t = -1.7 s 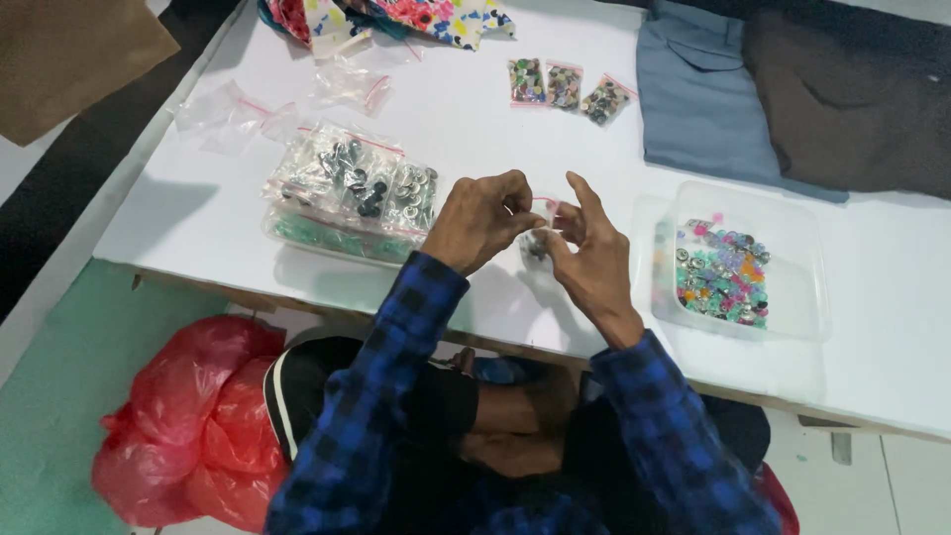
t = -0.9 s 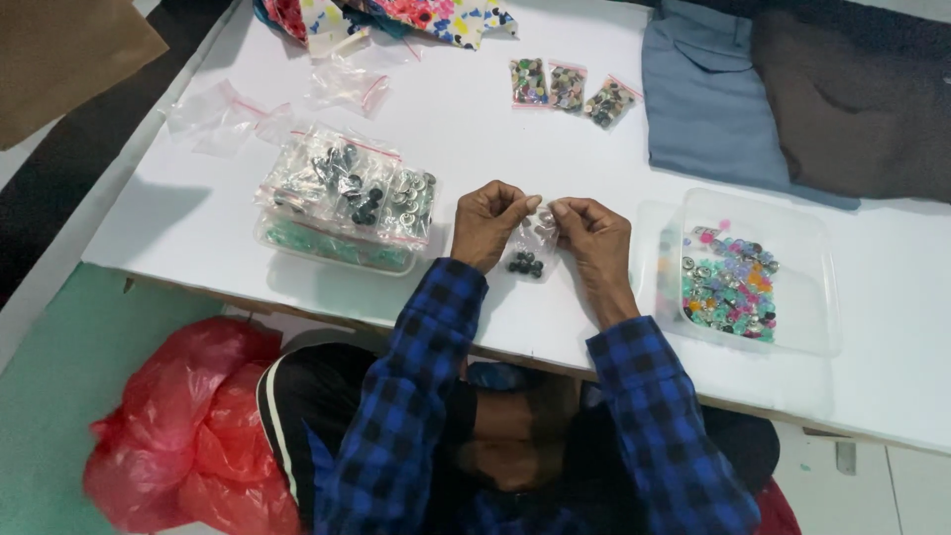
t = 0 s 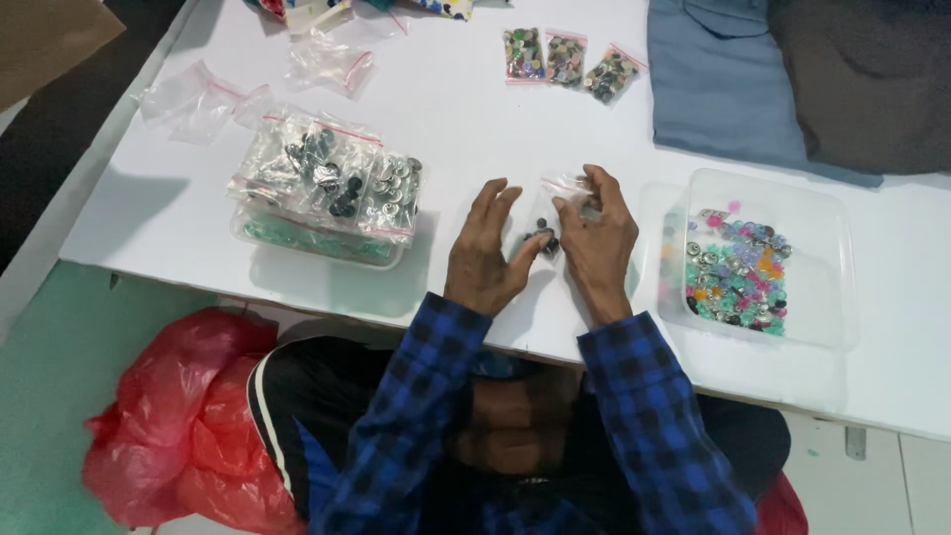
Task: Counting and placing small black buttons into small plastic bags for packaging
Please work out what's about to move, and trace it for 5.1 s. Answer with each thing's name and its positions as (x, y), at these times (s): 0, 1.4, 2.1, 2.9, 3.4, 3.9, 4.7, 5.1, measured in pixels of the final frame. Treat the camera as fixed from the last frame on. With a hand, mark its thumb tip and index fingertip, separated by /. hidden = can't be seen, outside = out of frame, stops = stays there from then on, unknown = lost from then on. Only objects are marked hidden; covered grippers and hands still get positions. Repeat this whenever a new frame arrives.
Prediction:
small zip bag of black buttons: (547, 223) (542, 233) (521, 232) (272, 151) (279, 164) (287, 164) stops
left hand: (545, 236)/(519, 187) (529, 250)/(513, 247) (503, 255)/(485, 227) (247, 181)/(229, 172) (233, 170)/(232, 152) (247, 192)/(241, 187) (716, 266)/(751, 258) (713, 261)/(756, 245)
right hand: (559, 201)/(587, 166) (553, 217)/(574, 207) (548, 205)/(562, 197) (293, 115)/(305, 95) (298, 124)/(297, 98) (346, 107)/(354, 102) (774, 281)/(763, 272) (762, 268)/(759, 257)

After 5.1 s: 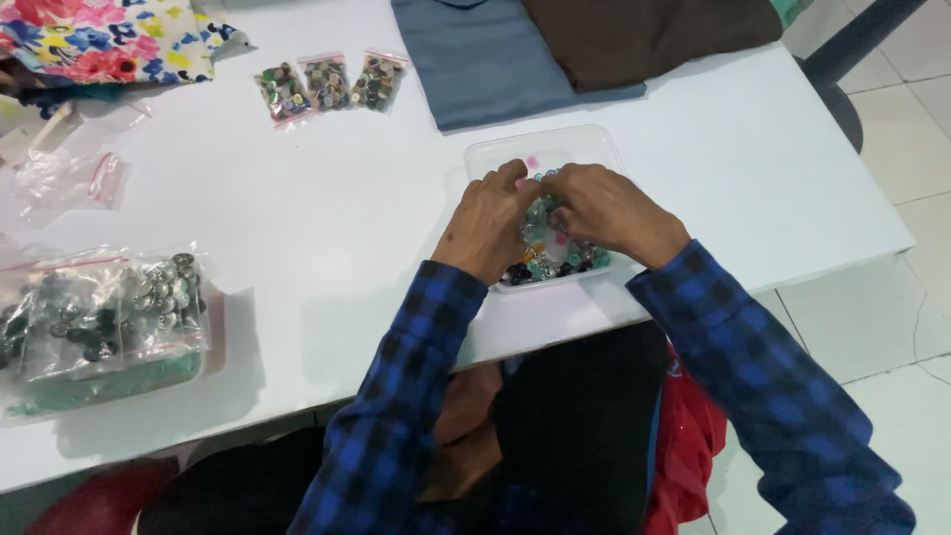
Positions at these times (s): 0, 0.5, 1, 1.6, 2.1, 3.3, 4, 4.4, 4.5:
small black button: hidden hidden hidden hidden hidden hidden (411, 202) (367, 272) (365, 272)
pair of small black buttons: hidden hidden hidden hidden hidden hidden (461, 191) (375, 269) (372, 269)
left hand: (512, 226)/(536, 197) (485, 205)/(517, 166) (493, 209)/(517, 169) (494, 231)/(507, 171) (498, 226)/(507, 221) (505, 235)/(518, 226) (420, 208)/(406, 194) (372, 280)/(357, 266) (370, 281)/(357, 268)
right hand: (553, 214)/(550, 204) (522, 230)/(514, 228) (512, 227)/(503, 218) (503, 229)/(525, 229) (539, 213)/(528, 205) (522, 204)/(513, 196) (467, 192)/(453, 184) (380, 275)/(369, 260) (377, 276)/(367, 258)

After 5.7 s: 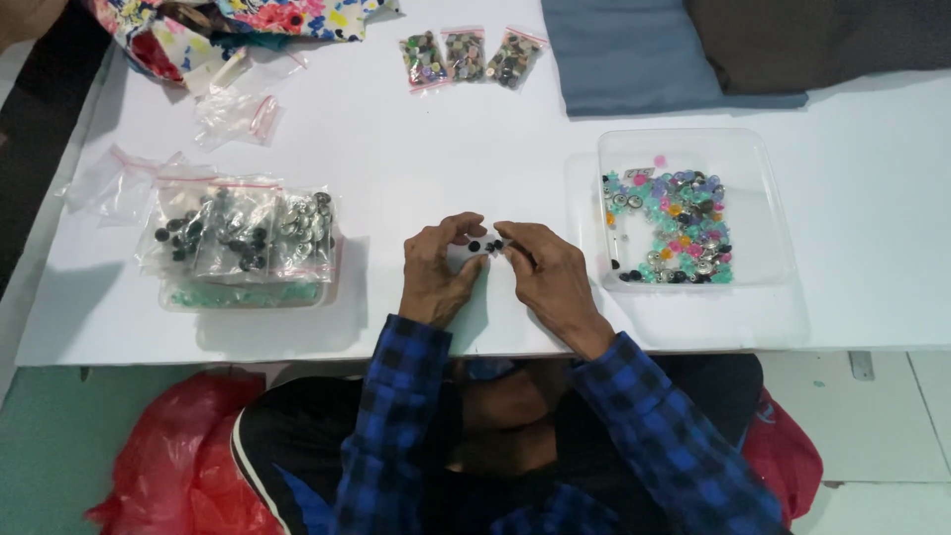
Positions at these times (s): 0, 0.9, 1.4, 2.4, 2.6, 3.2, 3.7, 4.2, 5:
left hand: (483, 262)/(480, 220) (585, 210)/(594, 190) (602, 183)/(621, 157) (611, 188)/(620, 178) (609, 181)/(618, 159) (598, 177)/(618, 143) (625, 189)/(633, 178) (628, 201)/(633, 193) (469, 271)/(462, 260)
right hand: (507, 245)/(497, 222) (639, 199)/(620, 189) (627, 193)/(632, 202) (644, 183)/(634, 177) (642, 184)/(636, 172) (654, 184)/(630, 193) (644, 185)/(637, 190) (647, 202)/(643, 192) (491, 272)/(486, 266)

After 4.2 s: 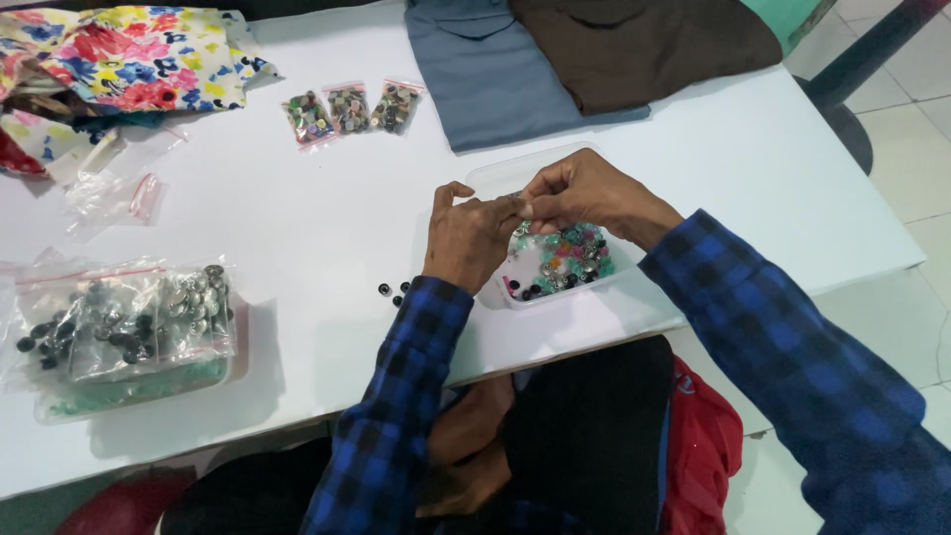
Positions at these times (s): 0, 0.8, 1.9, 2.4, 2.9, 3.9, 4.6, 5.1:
clear plastic tub of mixed colorful buttons: (551, 227) (551, 227) (551, 227) (585, 215) (582, 213) (590, 212) stops
left hand: (514, 219)/(517, 211) (370, 312)/(360, 303) (393, 316)/(366, 284) (504, 269)/(489, 222) (544, 227)/(521, 226) (549, 223)/(573, 200) (544, 224)/(566, 205) (546, 228)/(567, 205)
right hand: (526, 218)/(521, 210) (393, 308)/(386, 303) (391, 304)/(383, 268) (516, 264)/(504, 254) (618, 240)/(605, 245) (622, 180)/(610, 182) (593, 199)/(577, 198) (592, 212)/(588, 211)

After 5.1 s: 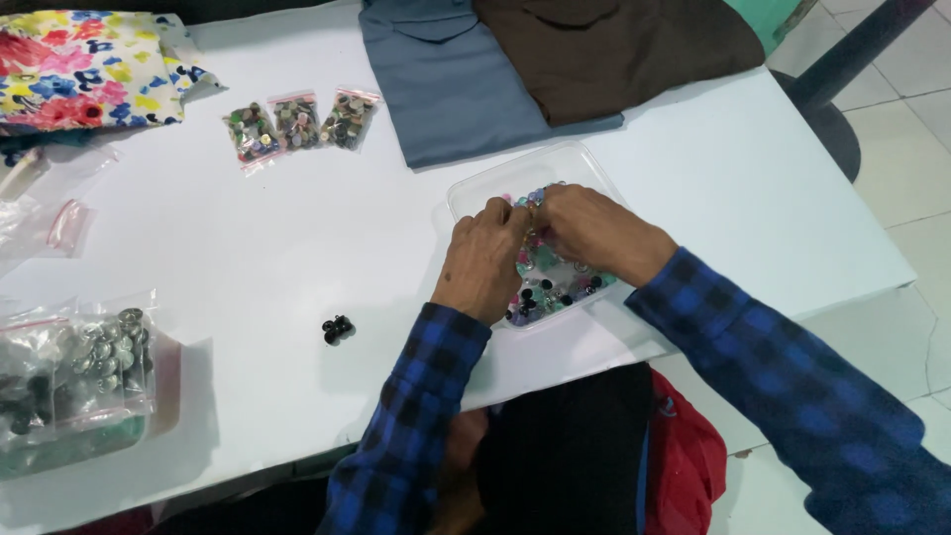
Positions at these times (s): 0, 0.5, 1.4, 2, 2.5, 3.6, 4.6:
small black button: hidden hidden (559, 228) (318, 384) (308, 368) hidden hidden
small bunch of black buttons: hidden hidden (579, 217) (384, 358) (347, 344) (341, 335) (350, 336)
left hand: (502, 254)/(524, 229) (544, 272)/(551, 277) (568, 235)/(559, 219) (333, 380)/(317, 378) (322, 372)/(305, 365) (321, 356)/(306, 335) (311, 370)/(292, 341)
right hand: (553, 235)/(549, 232) (576, 229)/(563, 228) (582, 230)/(574, 199) (369, 376)/(359, 372) (331, 367)/(320, 346) (325, 366)/(307, 324) (326, 368)/(316, 313)

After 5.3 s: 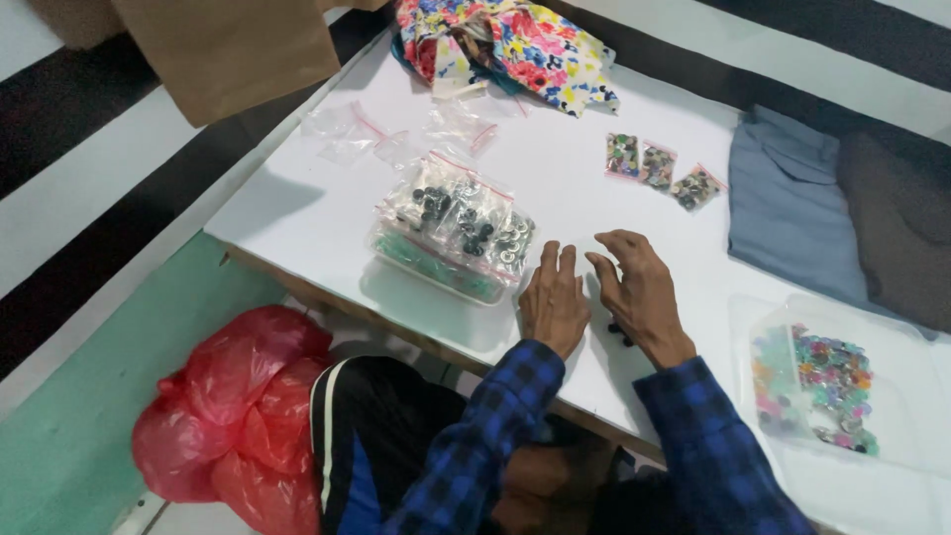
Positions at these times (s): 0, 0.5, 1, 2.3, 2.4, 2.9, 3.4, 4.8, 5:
empty clear zip bag with red seal: hidden hidden hidden hidden hidden hidden (618, 212) (723, 281) (752, 319)
small zip bag of clear buttons: (464, 131) (464, 131) (464, 131) (520, 182) (531, 192) (564, 236) (586, 237) stops
left hand: (577, 280)/(574, 252) (564, 275)/(560, 256) (554, 266)/(536, 220) (574, 268)/(542, 208) (572, 267)/(551, 206) (587, 261)/(553, 218) (616, 251)/(563, 215) (738, 305)/(729, 277) (755, 319)/(752, 321)
right hand: (590, 251)/(597, 235) (567, 242)/(573, 241) (499, 188)/(492, 141) (552, 204)/(534, 201) (568, 214)/(548, 210) (597, 238)/(580, 244) (652, 217)/(645, 202) (748, 311)/(738, 305) (747, 325)/(745, 322)

